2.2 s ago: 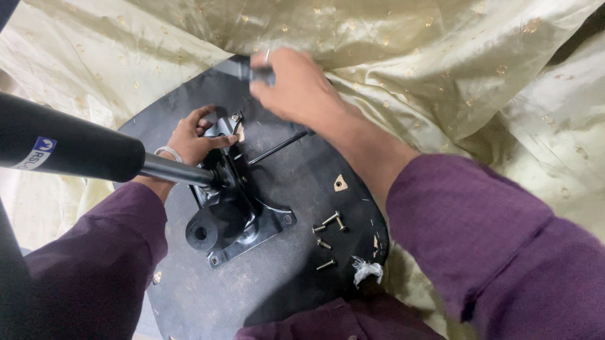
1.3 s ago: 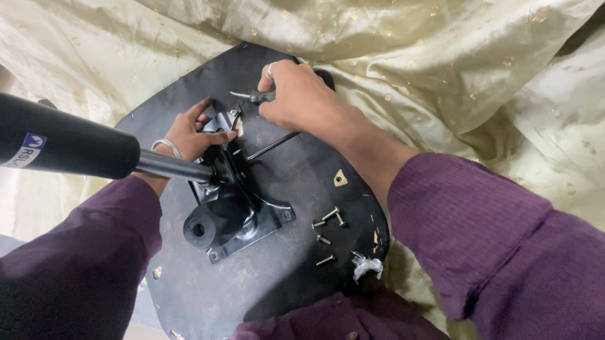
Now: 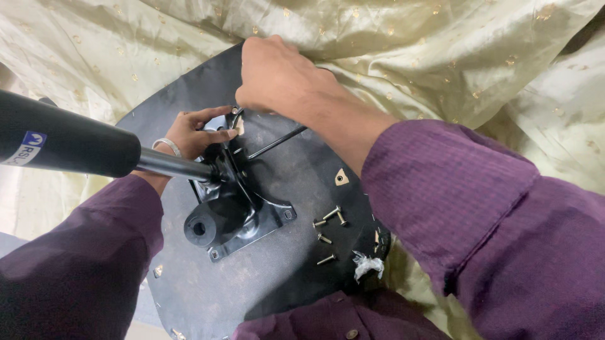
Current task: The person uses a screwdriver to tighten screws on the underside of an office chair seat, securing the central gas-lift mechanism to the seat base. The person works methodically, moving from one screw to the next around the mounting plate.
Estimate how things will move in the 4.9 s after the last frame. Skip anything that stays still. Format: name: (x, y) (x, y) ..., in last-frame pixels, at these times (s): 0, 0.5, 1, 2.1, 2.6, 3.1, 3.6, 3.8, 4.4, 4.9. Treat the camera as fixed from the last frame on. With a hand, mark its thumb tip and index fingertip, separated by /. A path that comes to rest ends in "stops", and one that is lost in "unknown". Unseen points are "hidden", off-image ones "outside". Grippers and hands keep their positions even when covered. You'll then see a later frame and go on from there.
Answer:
black-handled screwdriver: (267, 115) (269, 121) (275, 124) (260, 77) (247, 71) (243, 73) (227, 57) (222, 55) (204, 57) (192, 34)
silver screw: (234, 110) (235, 111) (239, 116) (233, 116) (230, 118) (231, 118) (232, 113) (230, 114) (223, 116) (222, 114)
left hand: (239, 132)/(236, 105) (236, 137)/(233, 106) (237, 143)/(232, 110) (231, 144)/(229, 115) (228, 145)/(227, 118) (229, 144)/(227, 119) (230, 139)/(228, 114) (229, 139)/(227, 113) (227, 140)/(225, 113) (226, 138)/(220, 110)
right hand: (254, 97)/(255, 81) (268, 124)/(270, 113) (278, 127)/(278, 114) (255, 54)/(274, 29) (242, 41)/(259, 27) (233, 40)/(252, 28) (216, 24)/outside (211, 22)/outside (184, 32)/outside (183, 35)/outside

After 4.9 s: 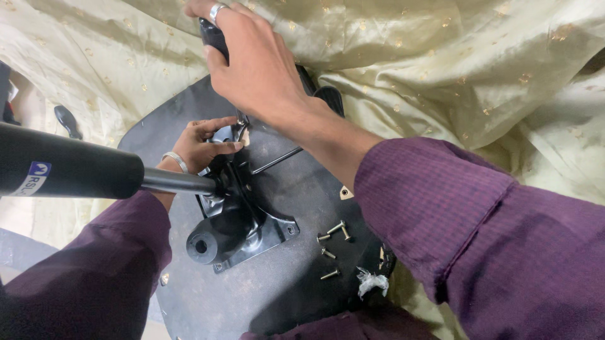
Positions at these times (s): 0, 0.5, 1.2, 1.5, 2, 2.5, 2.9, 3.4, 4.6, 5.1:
black-handled screwdriver: (219, 47) (227, 59) (234, 89) (283, 94) (287, 106) (287, 105) (289, 107) (290, 111) (286, 121) (285, 123)
left hand: (242, 147)/(238, 119) (242, 147)/(241, 120) (244, 148)/(244, 126) (240, 129)/(239, 112) (248, 125)/(250, 119) (249, 121)/(252, 113) (249, 119)/(253, 111) stops
right hand: (211, 48)/(193, 3) (207, 48)/(199, 9) (243, 68)/(232, 37) (292, 75)/(288, 51) (292, 87)/(287, 66) (293, 83)/(291, 63) (298, 88)/(297, 67) (299, 92)/(298, 70) (288, 107)/(304, 90) (289, 108)/(305, 93)

